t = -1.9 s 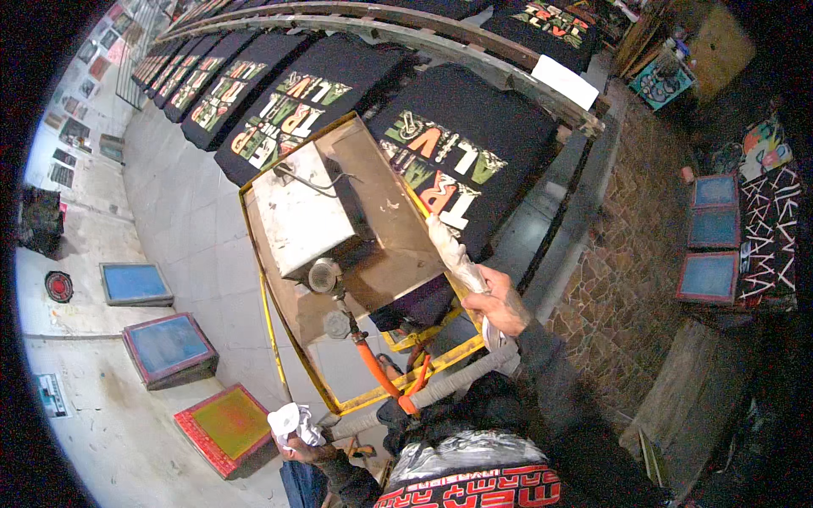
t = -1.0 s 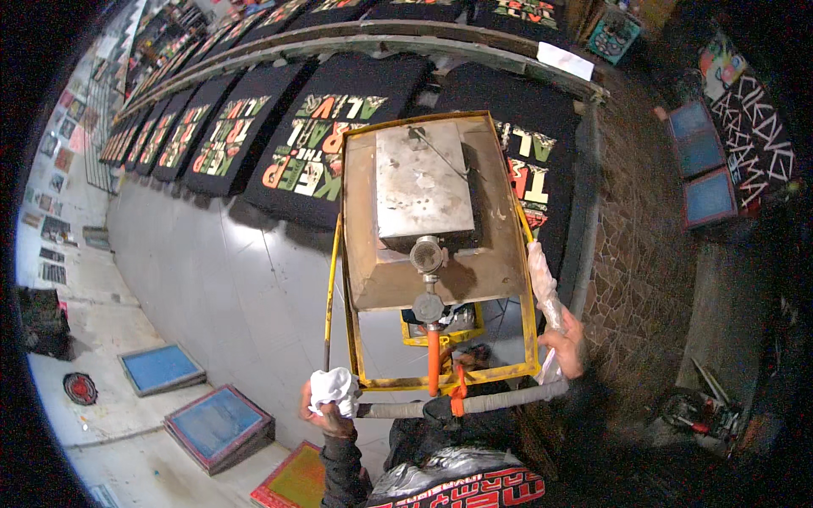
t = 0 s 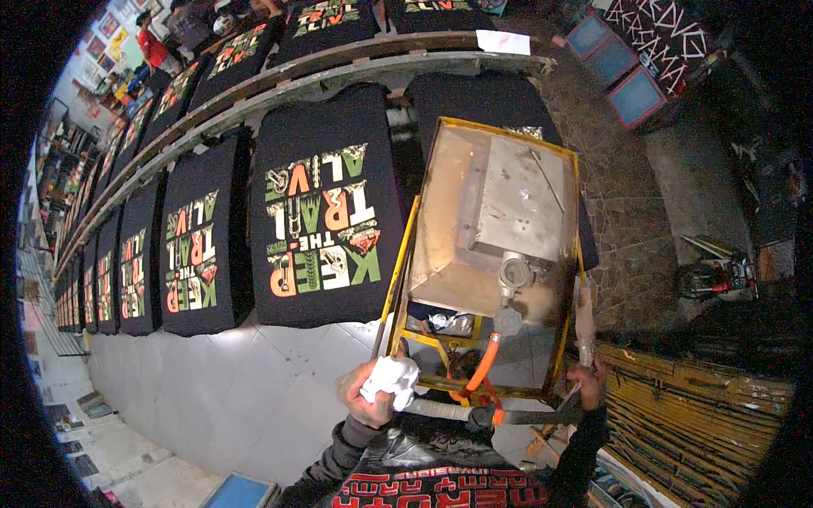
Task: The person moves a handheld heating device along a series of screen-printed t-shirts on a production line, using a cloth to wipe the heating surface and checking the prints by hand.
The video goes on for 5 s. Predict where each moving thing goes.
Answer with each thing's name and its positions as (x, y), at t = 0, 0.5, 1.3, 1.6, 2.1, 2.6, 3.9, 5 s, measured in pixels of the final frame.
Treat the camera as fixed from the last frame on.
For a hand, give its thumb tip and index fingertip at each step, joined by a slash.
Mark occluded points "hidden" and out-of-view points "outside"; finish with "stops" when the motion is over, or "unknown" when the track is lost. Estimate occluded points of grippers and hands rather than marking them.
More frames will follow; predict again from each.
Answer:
yellow-framed metal gas heater: (502, 226) (536, 219) (543, 221) (538, 215) (539, 246) (542, 252) (537, 246) (544, 220)
crumpled white cloth: (391, 380) (412, 313) (400, 245) (385, 231) (419, 161) (427, 180) (424, 188) (405, 266)
left hand: (386, 383)/(385, 363) (405, 317)/(406, 297) (392, 255)/(404, 229) (387, 230)/(393, 218) (417, 168)/(432, 147) (425, 180)/(446, 157) (414, 186)/(444, 163) (405, 274)/(427, 250)
right hand: (576, 367)/(578, 363) (581, 374)/(587, 361) (532, 417)/(537, 412) (535, 406)/(529, 402) (505, 403)/(523, 393) (508, 410)/(521, 399) (499, 404)/(517, 393) (506, 390)/(519, 379)

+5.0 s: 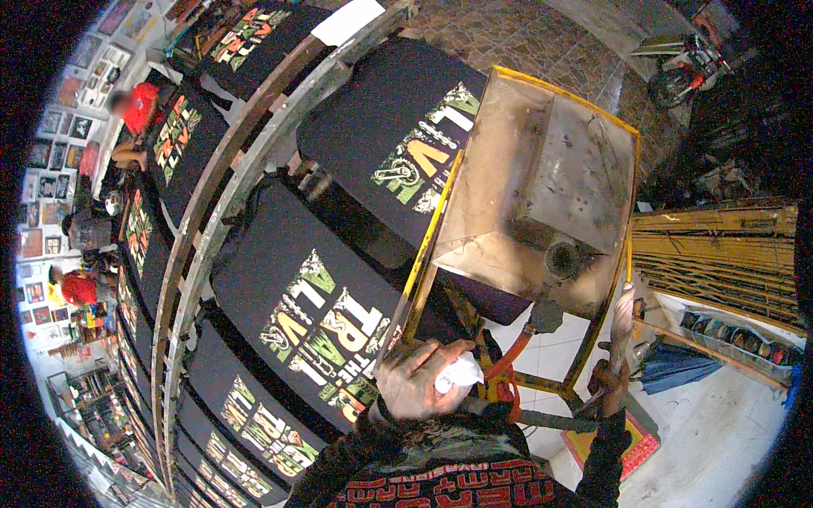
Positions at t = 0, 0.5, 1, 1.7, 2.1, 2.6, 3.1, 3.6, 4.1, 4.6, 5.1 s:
yellow-framed metal gas heater: (544, 197) (545, 211) (547, 240) (456, 316) (371, 352) (341, 366) (341, 364) (342, 385) (339, 375) (341, 357) (345, 318)
crumpled white cloth: (459, 373) (449, 365) (455, 375) (415, 460) (402, 487) (423, 493) (406, 487) (441, 499) (442, 492) (409, 487) (331, 445)
left hand: (463, 377)/(467, 345) (460, 368)/(444, 346) (460, 376)/(438, 366) (415, 460)/(402, 456) (401, 484)/(392, 478) (421, 494)/(420, 488) (400, 486)/(406, 482) (434, 500)/(440, 493) (436, 500)/(437, 486) (400, 492)/(402, 481) (323, 450)/(315, 439)
right hand: (601, 367)/(605, 344) (602, 363)/(617, 343) (620, 336)/(620, 323) (583, 378)/(585, 362) (543, 393)/(544, 367) (512, 383)/(509, 350) (507, 386)/(492, 355) (507, 388)/(484, 365) (512, 399)/(494, 368) (518, 373)/(509, 332) (520, 329)/(503, 303)

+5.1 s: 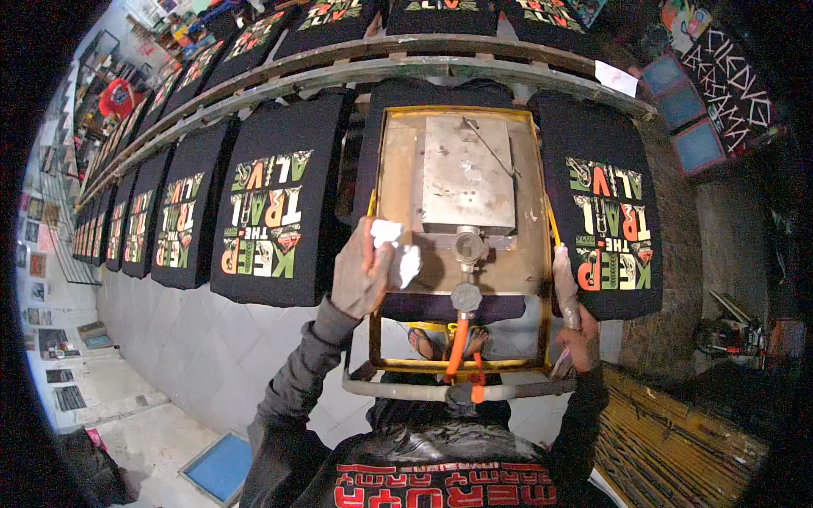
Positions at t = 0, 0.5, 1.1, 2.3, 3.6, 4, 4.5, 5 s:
crumpled white cloth: (395, 249) (439, 236) (433, 215) (386, 370) (373, 385) (371, 393) (367, 405) (365, 399)
left hand: (386, 244)/(384, 231) (425, 261)/(432, 237) (422, 234)/(422, 218) (397, 375)/(381, 368) (370, 392)/(362, 378) (370, 391)/(358, 382) (363, 397)/(356, 390) (361, 389)/(354, 382)
right hand: (566, 327)/(568, 302) (568, 329)/(571, 305) (558, 338)/(560, 307) (546, 381)/(546, 368) (545, 381)/(543, 366) (538, 390)/(536, 375) stops

